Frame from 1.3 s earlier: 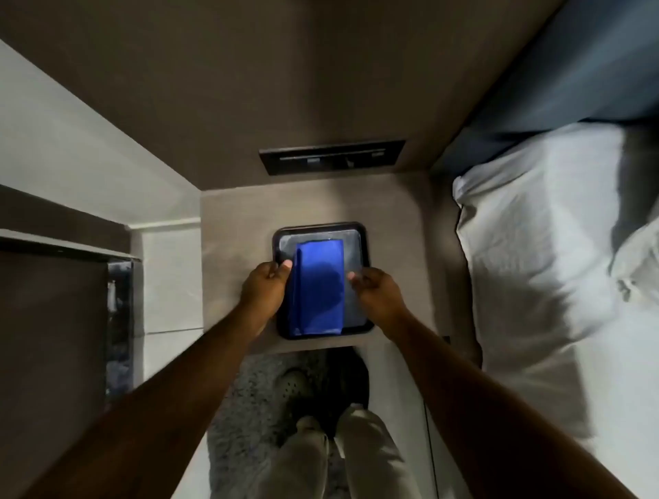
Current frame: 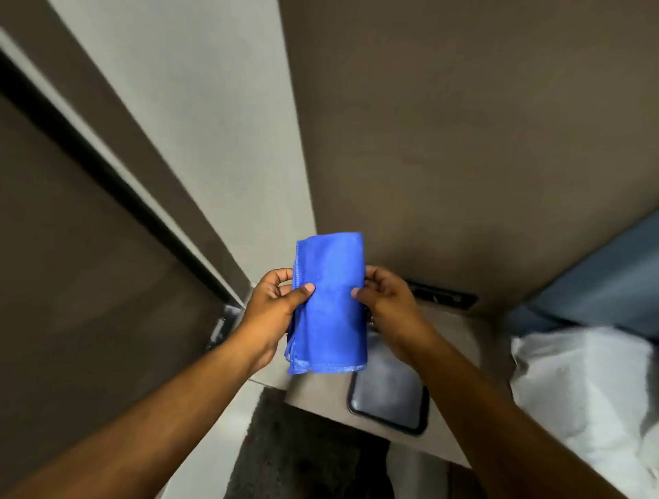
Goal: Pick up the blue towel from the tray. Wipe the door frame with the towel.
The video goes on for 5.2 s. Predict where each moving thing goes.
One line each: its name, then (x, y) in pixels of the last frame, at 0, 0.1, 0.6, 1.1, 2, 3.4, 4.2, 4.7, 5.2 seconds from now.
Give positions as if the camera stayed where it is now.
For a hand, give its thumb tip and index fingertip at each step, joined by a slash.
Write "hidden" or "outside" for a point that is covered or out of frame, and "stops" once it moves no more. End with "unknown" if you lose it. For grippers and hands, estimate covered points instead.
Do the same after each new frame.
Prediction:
folded blue towel: (328, 302) (276, 277) hidden hidden hidden hidden hidden hidden hidden
left hand: (304, 284)/(298, 274) (247, 262)/(237, 244) unknown
right hand: (352, 292)/(341, 276) (308, 262)/(295, 240) unknown

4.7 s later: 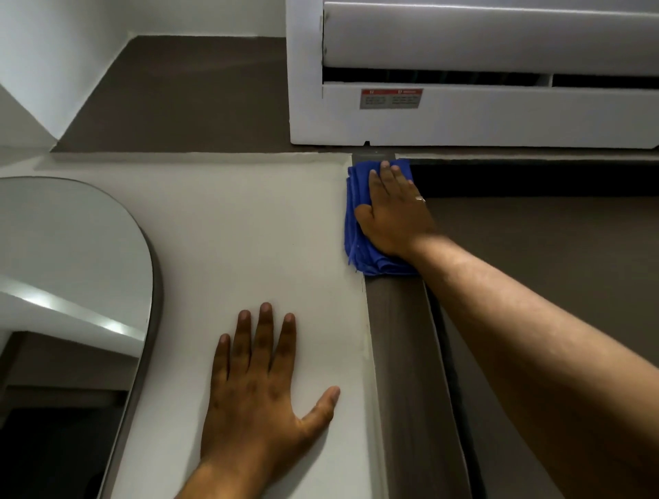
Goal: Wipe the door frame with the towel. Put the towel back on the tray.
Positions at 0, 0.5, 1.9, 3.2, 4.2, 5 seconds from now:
folded blue towel: (378, 218) (389, 277) (420, 493) hidden hidden hidden
left hand: (330, 388)/(286, 316) (328, 390)/(283, 316) outside/(277, 437) unknown
right hand: (363, 204)/(375, 169) (373, 264)/(385, 217) (399, 498)/(413, 406) unknown

